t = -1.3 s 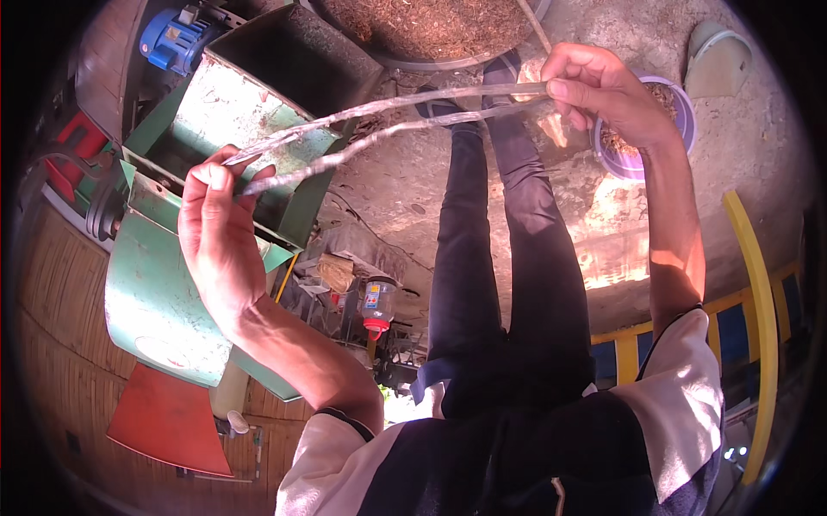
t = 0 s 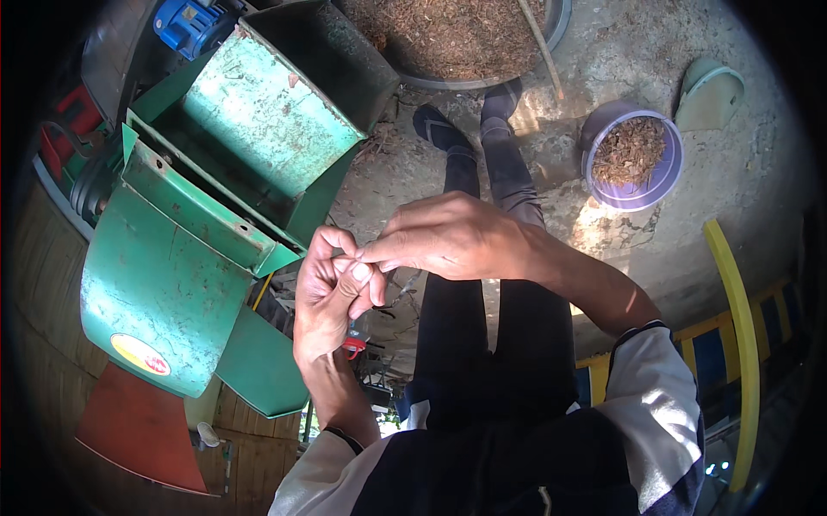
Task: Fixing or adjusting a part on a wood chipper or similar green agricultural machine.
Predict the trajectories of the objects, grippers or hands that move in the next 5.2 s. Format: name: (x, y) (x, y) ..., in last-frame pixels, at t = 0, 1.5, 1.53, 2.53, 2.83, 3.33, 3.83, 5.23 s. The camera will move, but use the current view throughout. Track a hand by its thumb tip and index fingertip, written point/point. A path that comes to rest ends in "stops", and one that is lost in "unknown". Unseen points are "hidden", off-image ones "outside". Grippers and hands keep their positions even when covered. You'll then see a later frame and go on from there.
grey rubber strap: (358, 257) hidden hidden (375, 305) (360, 328) (373, 293) hidden hidden
left hand: (365, 259)/(355, 252) (403, 287)/(410, 297) (401, 287)/(409, 297) (374, 318)/(361, 310) (378, 321)/(375, 313) (371, 324)/(360, 298) (226, 271)/(222, 265) (248, 247)/(239, 243)
right hand: (395, 273)/(364, 268) (428, 292)/(425, 283) (428, 290)/(421, 281) (377, 291)/(410, 306) (393, 303)/(386, 293) (361, 277)/(400, 298) (351, 244)/(369, 240) (348, 229)/(356, 224)

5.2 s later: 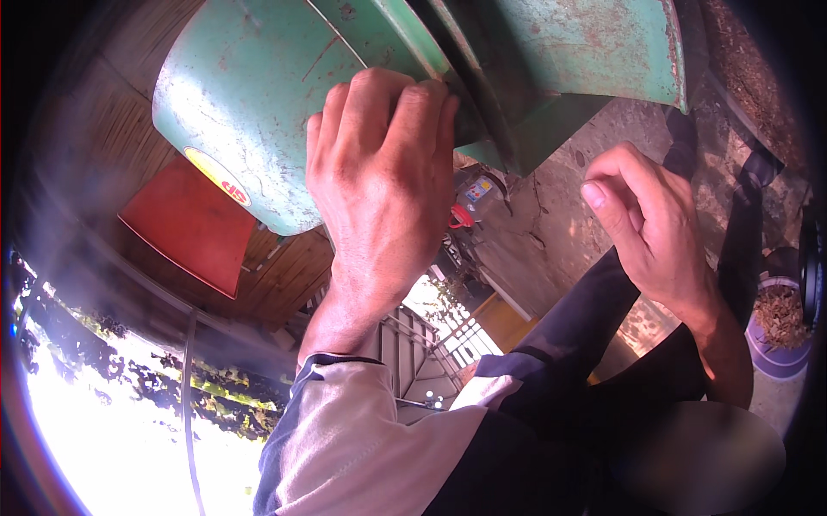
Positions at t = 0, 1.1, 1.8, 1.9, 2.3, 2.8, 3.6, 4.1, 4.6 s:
grey rubber strap: hidden (450, 100) (529, 174) (509, 125) (494, 108) (502, 119) (504, 120) (525, 93) (512, 84)
left hand: (443, 111)/(435, 102) (454, 113)/(437, 115) (491, 148)/(524, 147) (501, 141)/(525, 145) (488, 127)/(498, 151) (542, 163)/(580, 193) (533, 130)/(572, 153) (578, 106)/(609, 89) (579, 131)/(640, 117)
right hand: (588, 188)/(599, 187) (519, 80)/(508, 70) (587, 97)/(581, 74) (588, 86)/(586, 64) (632, 113)/(642, 104) (602, 71)/(584, 108) (594, 31)/(568, 82) (550, 70)/(531, 35) (513, 151)/(532, 125)

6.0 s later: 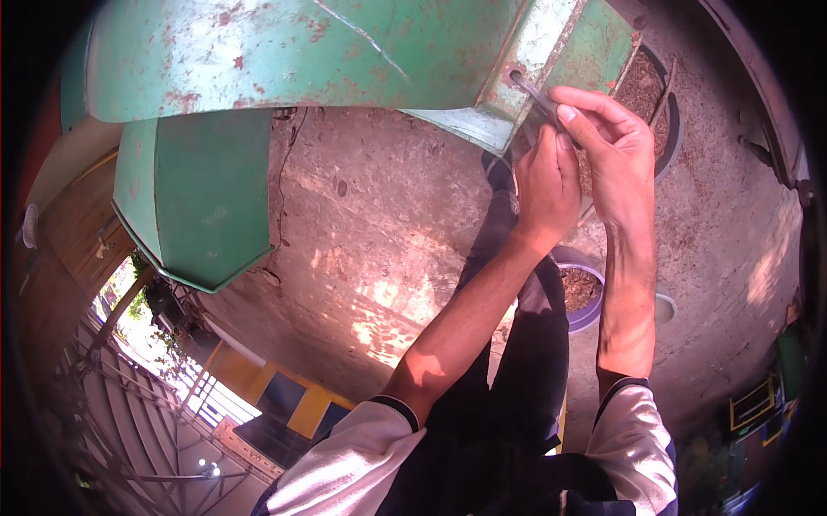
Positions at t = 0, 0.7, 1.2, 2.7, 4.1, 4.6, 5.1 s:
left hand: (568, 132)/(567, 132) (544, 131)/(541, 145) (548, 135)/(552, 139) (530, 130)/(536, 178) (532, 138)/(548, 165) stops
right hand: (563, 109)/(554, 90) (594, 17)/outside (556, 92)/(542, 88) (559, 111)/(547, 86) (574, 105)/(553, 93) (581, 111)/(552, 113) (548, 109)/(522, 117)

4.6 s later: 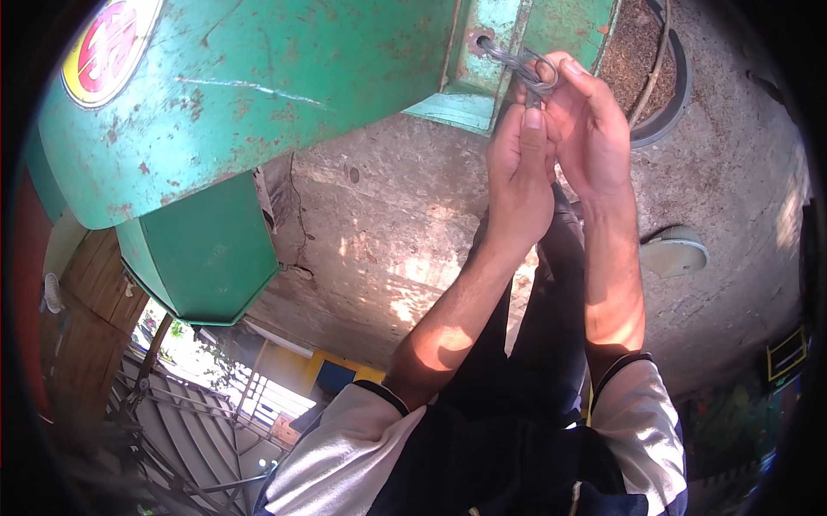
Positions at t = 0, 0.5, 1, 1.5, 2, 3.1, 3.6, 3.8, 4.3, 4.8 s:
grey rubber strap: (529, 72) (517, 71) (516, 73) (516, 73) (513, 65) (450, 58) hidden hidden hidden (501, 65)
left hand: (529, 107)/(553, 139) (525, 104)/(552, 134) (527, 105)/(553, 135) (529, 99)/(554, 129) (536, 89)/(546, 110) (520, 104)/(485, 87) unknown
right hand: (573, 67)/(540, 74) (534, 71)/(507, 83) (549, 75)/(513, 61) (526, 40)/(503, 46) (589, 38)/(583, 38) (480, 51)/(501, 32) (478, 26)/(498, 11) (468, 34)/(477, 13) (464, 35)/(488, 22) (489, 55)/(499, 37)

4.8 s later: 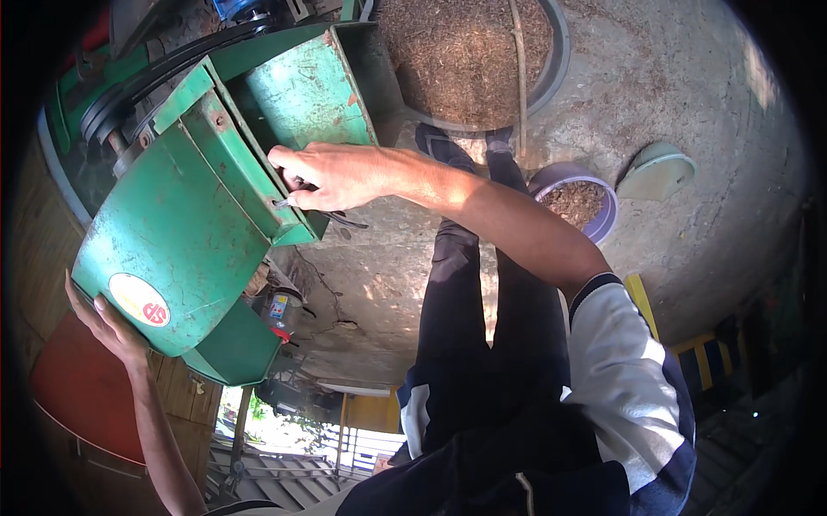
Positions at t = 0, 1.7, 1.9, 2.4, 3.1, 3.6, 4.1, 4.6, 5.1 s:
grey rubber strap: (300, 197) (306, 196) (292, 199) (283, 203) (298, 198) stops
left hand: (94, 298)/(69, 271) (329, 192)/(344, 191) (339, 174)/(335, 176) (352, 166)/(334, 168) (316, 195)/(353, 210) (308, 214)/(335, 240) (311, 217)/(336, 244) (314, 204)/(342, 224) (316, 207)/(337, 206)
right hand: (286, 202)/(292, 178) (298, 196)/(308, 185) (306, 196)/(311, 182) (304, 204)/(309, 199) (296, 182)/(299, 180) (297, 178)/(301, 166) (294, 176)/(302, 163) (316, 175)/(321, 159) (294, 190)/(311, 185)

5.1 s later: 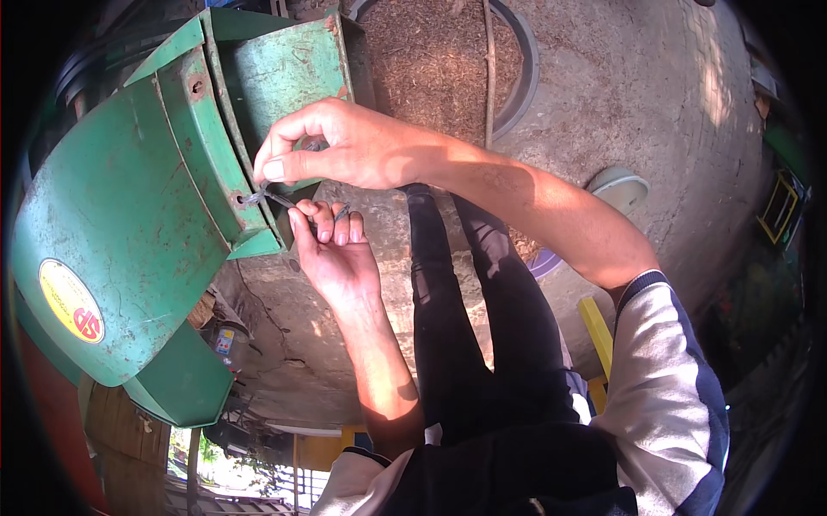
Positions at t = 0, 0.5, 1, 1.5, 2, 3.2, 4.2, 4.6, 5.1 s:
grey rubber strap: (264, 192) (250, 191) (263, 194) (264, 208) (268, 214) (266, 193) stops
left hand: (285, 212)/(310, 212) (289, 212)/(313, 214) (300, 213)/(313, 208) (309, 202)/(317, 195) (312, 200)/(305, 180) (280, 190)/(299, 196) (284, 187)/(300, 154) (278, 196)/(287, 162) (276, 194)/(286, 163)
right hand: (271, 177)/(290, 177) (250, 182)/(259, 188) (273, 188)/(267, 180) (293, 198)/(281, 185) (294, 208)/(291, 200) (311, 195)/(289, 176) (305, 192)/(297, 190) (286, 189)/(289, 188) (278, 181)/(274, 149)

